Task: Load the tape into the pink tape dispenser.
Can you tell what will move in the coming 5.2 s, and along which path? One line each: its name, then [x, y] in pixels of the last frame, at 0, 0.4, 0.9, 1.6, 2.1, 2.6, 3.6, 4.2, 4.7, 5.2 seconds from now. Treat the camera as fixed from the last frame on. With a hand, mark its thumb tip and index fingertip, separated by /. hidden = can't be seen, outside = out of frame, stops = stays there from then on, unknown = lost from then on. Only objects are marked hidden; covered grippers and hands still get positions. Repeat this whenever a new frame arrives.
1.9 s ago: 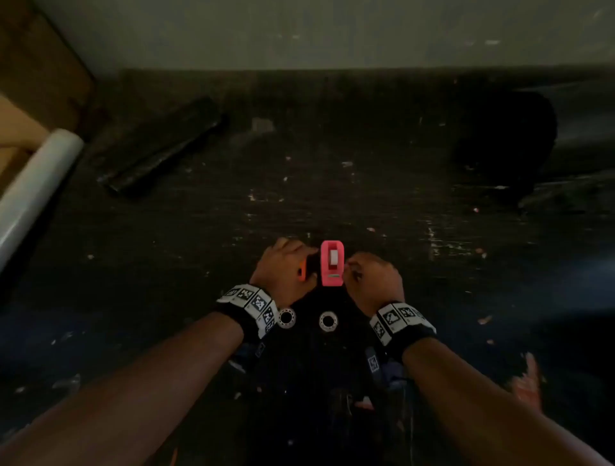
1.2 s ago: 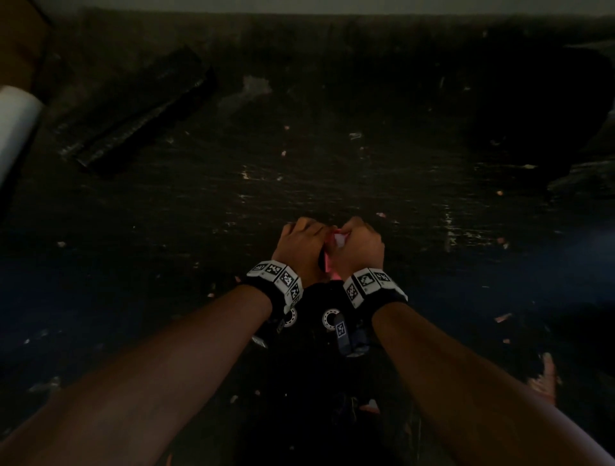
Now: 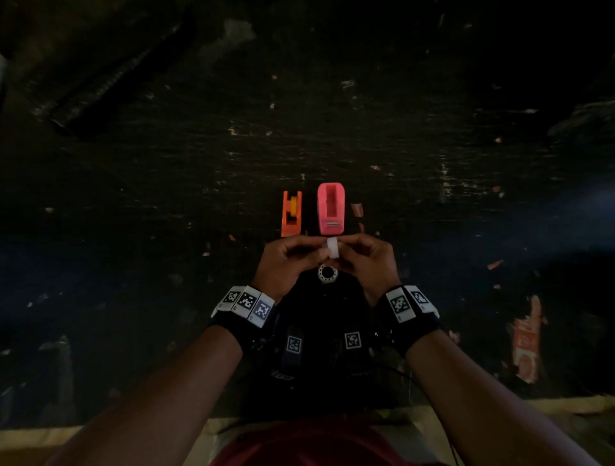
white empty tape core: [332, 248] [359, 253] [363, 257] stops
small clear plastic spindle: [319, 246] [306, 249] [303, 265] [311, 250] hidden hidden [334, 252] [345, 213] hidden hidden
clear tape roll: [328, 273] [328, 273] [328, 273] [340, 261] [337, 257] [338, 255] [334, 252] [346, 213] [334, 197] [332, 202]
left hand: [323, 254]/[323, 240] [306, 256]/[306, 243] [305, 268]/[306, 259] [305, 252]/[311, 240] [322, 263]/[326, 244] [329, 261]/[330, 243] [329, 256]/[331, 237] [328, 235]/[325, 184] [335, 228]/[330, 185] [336, 227]/[328, 189]
right hand: [333, 246]/[332, 242] [366, 250]/[365, 251] [340, 289]/[322, 259] [342, 268]/[338, 238] [346, 262]/[342, 242] [347, 261]/[341, 241] [343, 253]/[346, 235] [342, 210]/[352, 207] [327, 197]/[334, 195] [323, 213]/[332, 198]

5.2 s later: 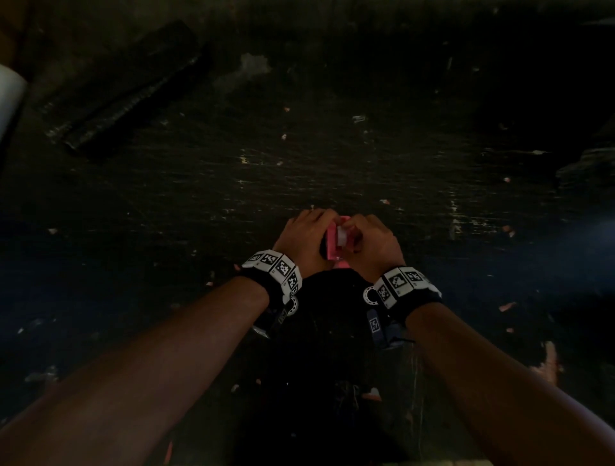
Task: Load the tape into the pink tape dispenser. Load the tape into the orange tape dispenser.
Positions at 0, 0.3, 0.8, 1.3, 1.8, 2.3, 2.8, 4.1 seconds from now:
orange tape dispenser body: [302, 244] [302, 244] [302, 244] [302, 244] [302, 244] [302, 244] [302, 244] [319, 256]
orange dispenser side cover: [293, 241] [293, 241] [293, 241] [293, 241] [293, 241] [293, 241] [293, 241] [277, 255]
yellow empty tape core: [301, 240] [301, 240] [301, 240] [301, 240] [301, 240] [301, 240] [301, 240] [320, 245]
left hand: [345, 263]/[338, 223] [342, 265]/[334, 219] [340, 267]/[335, 218] [343, 268]/[339, 225] [341, 268]/[339, 223] [342, 268]/[341, 226] [313, 266]/[314, 208] [278, 266]/[278, 224]
right hand: [333, 248]/[342, 232] [349, 241]/[345, 232] [351, 236]/[349, 234] [351, 260]/[346, 255] [348, 272]/[346, 271] [340, 263]/[344, 256] [343, 264]/[344, 255] [321, 275]/[321, 226]

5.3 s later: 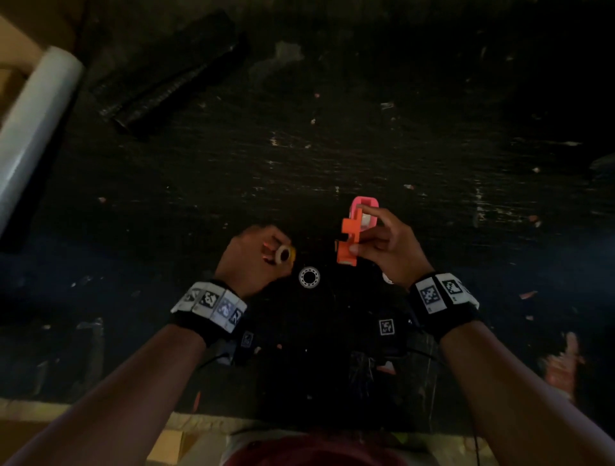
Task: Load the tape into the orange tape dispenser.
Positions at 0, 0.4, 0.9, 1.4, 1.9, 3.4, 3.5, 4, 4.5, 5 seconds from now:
clear tape roll: [309, 278] [309, 278] [320, 265] [333, 251] [334, 242] [342, 241] [342, 241] [325, 222] stops
orange tape dispenser body: [351, 237] [357, 245] [358, 265] [335, 266] [335, 256] [341, 255] [340, 254] [324, 233] [323, 227] [321, 227]
orange dispenser side cover: hidden [260, 241] [260, 241] [260, 241] [261, 242] [329, 250] [330, 250] [316, 230] stops
yellow empty tape core: [285, 256] hidden hidden hidden [277, 294] stops
left hand: [290, 268]/[289, 247] [307, 293]/[290, 276] [321, 280]/[316, 260] [328, 272]/[330, 239] [269, 235]/[265, 204] [330, 270]/[335, 219] [330, 269]/[335, 219] [315, 248]/[320, 206] [318, 239]/[319, 204] [320, 260]/[322, 203]
right hand: [351, 252]/[356, 209] [357, 260]/[363, 215] [359, 279]/[363, 233] [340, 279]/[339, 232] [339, 270]/[342, 221] [345, 271]/[348, 222] [346, 271]/[349, 222] [324, 242]/[328, 209] [324, 237]/[332, 209] [324, 205]/[324, 203]

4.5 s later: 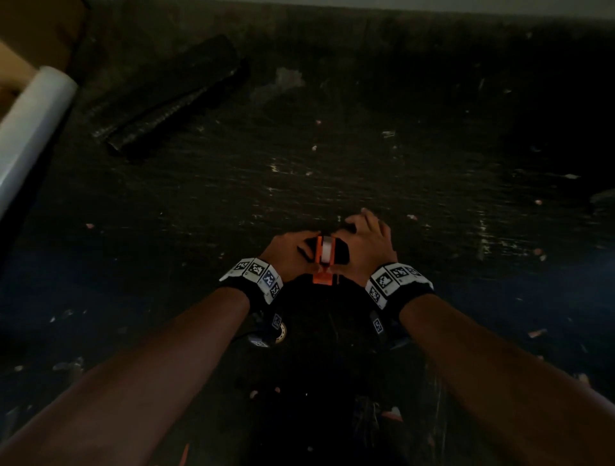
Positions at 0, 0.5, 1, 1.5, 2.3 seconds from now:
left hand: [320, 273]/[320, 234] [322, 296]/[324, 234] stops
right hand: [327, 271]/[334, 240] [327, 238]/[327, 234] [327, 246]/[328, 247] [326, 262]/[325, 259] [323, 294]/[322, 294]

